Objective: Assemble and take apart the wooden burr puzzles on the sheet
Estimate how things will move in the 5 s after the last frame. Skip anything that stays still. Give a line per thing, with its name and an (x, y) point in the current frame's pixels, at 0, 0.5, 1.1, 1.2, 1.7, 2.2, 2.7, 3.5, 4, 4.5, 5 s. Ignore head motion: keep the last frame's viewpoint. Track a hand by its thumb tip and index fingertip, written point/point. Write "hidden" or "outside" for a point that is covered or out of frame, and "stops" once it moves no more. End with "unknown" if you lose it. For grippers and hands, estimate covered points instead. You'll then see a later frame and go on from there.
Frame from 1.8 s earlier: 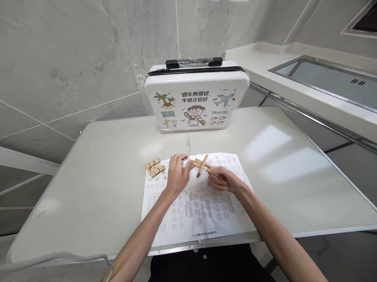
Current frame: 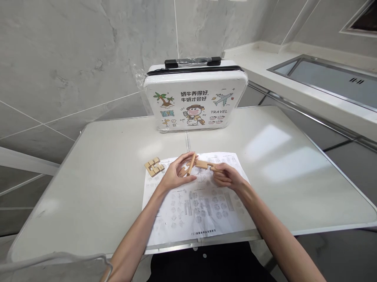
flat wooden slat with side notch: (184, 168) (185, 169) (185, 170) (185, 170) (185, 171) hidden hidden (165, 166) (161, 167) stops
flat wooden slat with center slot: (191, 164) (196, 172) (191, 168) (189, 167) (190, 167) (191, 168) (189, 169) (169, 164) stops
flat wooden slat with side notch: (206, 165) (218, 149) (212, 152) (208, 154) (201, 160) (197, 164) (194, 166) (175, 161) stops
left hand: (198, 179)/(194, 153) (203, 188)/(204, 163) (199, 175)/(197, 159) (197, 172)/(194, 157) (199, 174)/(193, 155) (202, 177)/(196, 154) (197, 172)/(197, 157) (178, 171)/(180, 159) (137, 153)/(138, 150) (137, 156)/(138, 154) (137, 156)/(139, 154)
right hand: (214, 166)/(225, 173) (217, 155)/(211, 159) (212, 157)/(208, 167) (212, 158)/(210, 170) (205, 163)/(204, 162) (200, 167)/(200, 165) (201, 167)/(198, 166) (202, 168)/(199, 167) stops

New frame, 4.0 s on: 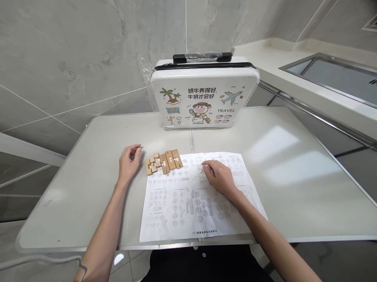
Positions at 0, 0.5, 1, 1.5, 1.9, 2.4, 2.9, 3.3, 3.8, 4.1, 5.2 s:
notched wooden block: (148, 167) (148, 167) (148, 167) (148, 167) (148, 167) (148, 167) (148, 164) (150, 164) (149, 164) (150, 166) (211, 163)
notched wooden block: (153, 164) (153, 164) (153, 164) (153, 164) (153, 164) (153, 164) (153, 164) (154, 161) (153, 162) (154, 163) (220, 164)
notched wooden block: (158, 160) (158, 160) (158, 160) (158, 160) (158, 160) (158, 160) (158, 160) (159, 157) (158, 159) (158, 160) (227, 164)
left hand: (141, 149)/(142, 146) (140, 151)/(142, 149) (141, 151)/(142, 149) (141, 151)/(142, 149) (141, 151)/(142, 149) (141, 151)/(143, 150) (153, 161)/(149, 152) (160, 168)/(154, 153) (160, 168)/(154, 155) (162, 169)/(154, 155) (206, 166)/(204, 151)
right hand: (206, 166)/(203, 166) (208, 167)/(203, 167) (207, 167)/(203, 167) (207, 167)/(203, 167) (207, 167)/(202, 167) (207, 167)/(202, 167) (207, 166)/(203, 167) (207, 167)/(203, 168) (207, 167)/(203, 168) (207, 167)/(203, 168) (206, 164)/(207, 178)

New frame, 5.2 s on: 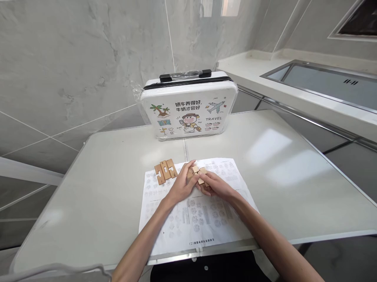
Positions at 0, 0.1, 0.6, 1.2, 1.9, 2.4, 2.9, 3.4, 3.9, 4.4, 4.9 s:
notched wooden block: (191, 174) (188, 174) (188, 169) (187, 175) (188, 178) (194, 184) (174, 173) (176, 176) (187, 186) (182, 178) (189, 179)
notched wooden block: (199, 175) (198, 173) (203, 167) (201, 166) (205, 177) (203, 184) (189, 172) (192, 176) (195, 173) (193, 189) (194, 177)
notched wooden block: (204, 174) (204, 173) (210, 171) (210, 172) (197, 190) (197, 207) (213, 193) (213, 197) (216, 194) (218, 207) (215, 201)
left hand: (198, 175)/(197, 160) (196, 174)/(194, 159) (181, 165)/(193, 161) (183, 165)/(194, 168) (190, 172)/(189, 180) (206, 187)/(206, 183) (180, 166)/(186, 167) (184, 168)/(191, 169) (183, 167)/(195, 167) (186, 167)/(193, 173) (185, 171)/(198, 174)
right hand: (198, 172)/(200, 187) (199, 170)/(202, 184) (205, 163)/(208, 175) (206, 164)/(200, 170) (199, 179)/(202, 187) (196, 198)/(208, 197) (198, 178)/(208, 192) (196, 181)/(197, 188) (199, 178)/(201, 185) (199, 196)/(195, 202) (197, 186)/(200, 192)

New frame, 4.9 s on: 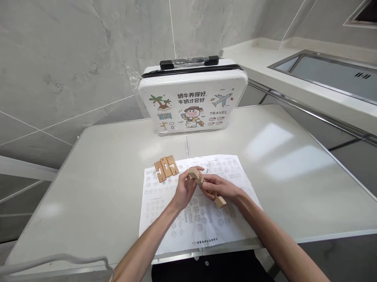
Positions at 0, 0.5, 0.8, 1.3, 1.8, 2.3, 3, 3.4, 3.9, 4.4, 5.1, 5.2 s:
notched wooden block: (191, 176) (189, 174) (192, 172) (197, 171) (196, 171) (197, 175) (198, 180) (198, 178) (200, 178) (200, 177) (189, 167) (189, 167)
notched wooden block: (197, 175) (198, 167) (198, 165) (197, 170) (198, 169) (200, 169) (199, 172) (197, 172) (198, 173) (198, 171) (188, 164) (188, 164)
notched wooden block: (219, 200) (219, 191) (218, 189) (220, 192) (220, 191) (221, 188) (221, 188) (217, 190) (217, 190) (217, 188) (206, 166) (205, 167)
left hand: (188, 169)/(201, 171) (196, 169)/(203, 162) (199, 170)/(204, 165) (199, 171)/(202, 176) (195, 168)/(202, 176) (204, 177)/(206, 182) (202, 174)/(207, 187) (200, 172)/(203, 167) (206, 180)/(203, 169) (211, 188)/(201, 166) (199, 172)/(188, 159) (201, 173)/(187, 159)
right hand: (201, 185)/(203, 191) (203, 172)/(210, 185) (204, 170)/(212, 184) (202, 172)/(209, 186) (205, 169)/(205, 186) (207, 166)/(209, 184) (205, 167)/(210, 187) (202, 171)/(207, 181) (203, 170)/(211, 182) (206, 166)/(212, 182) (206, 169)/(203, 163) (204, 171)/(203, 165)

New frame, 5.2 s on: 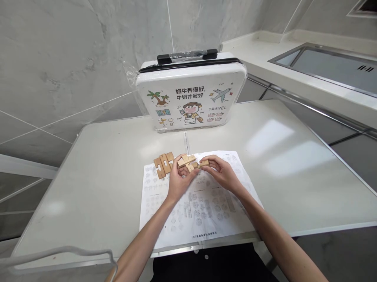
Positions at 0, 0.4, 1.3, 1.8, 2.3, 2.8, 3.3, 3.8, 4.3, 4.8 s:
notched wooden block: (188, 164) (194, 167) (196, 169) (199, 170) (219, 148) (225, 148) stops
notched wooden block: (186, 160) (191, 163) (194, 166) (196, 170) hidden hidden hidden hidden hidden hidden
notched wooden block: (204, 163) (203, 166) (198, 167) (199, 170) hidden hidden hidden hidden hidden hidden
left hand: (199, 168)/(186, 155) (206, 175)/(193, 158) (207, 179)/(197, 159) (207, 182)/(200, 158) (203, 172)/(198, 161) (204, 172)/(200, 163) (203, 172)/(200, 164) (203, 173)/(201, 164) (198, 171)/(198, 165) (179, 173)/(169, 152)
right hand: (203, 167)/(202, 161) (203, 168)/(199, 163) (203, 166)/(199, 163) (202, 167)/(209, 180) (218, 151)/(216, 156) (225, 148)/(224, 153) (228, 147)/(229, 151) (227, 149)/(228, 149) (214, 154)/(217, 159) (207, 162)/(210, 166)

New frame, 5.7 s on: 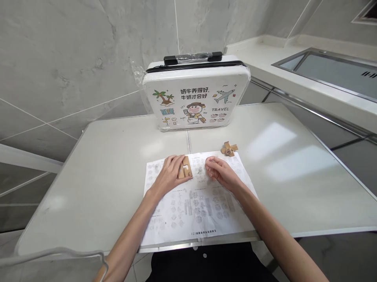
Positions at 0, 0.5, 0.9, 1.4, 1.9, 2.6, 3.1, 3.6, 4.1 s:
flat wooden slat with side notch: (172, 168) (182, 173) stops
flat wooden slat with side notch: (187, 168) (196, 171) (195, 172) (195, 171) (195, 172) (193, 179) (194, 182) stops
left hand: (192, 178)/(188, 155) (197, 187)/(192, 157) (185, 187)/(181, 158) (184, 184)/(182, 158) (191, 181)/(186, 159) (176, 167)/(190, 161) (176, 170)/(191, 167) stops
right hand: (206, 162)/(209, 166) (199, 171)/(200, 168) (196, 183)/(194, 169) (196, 183)/(192, 173) (198, 184)/(195, 174) (199, 198)/(192, 183) (201, 201)/(193, 185) (202, 201)/(193, 186) (202, 198)/(192, 184)

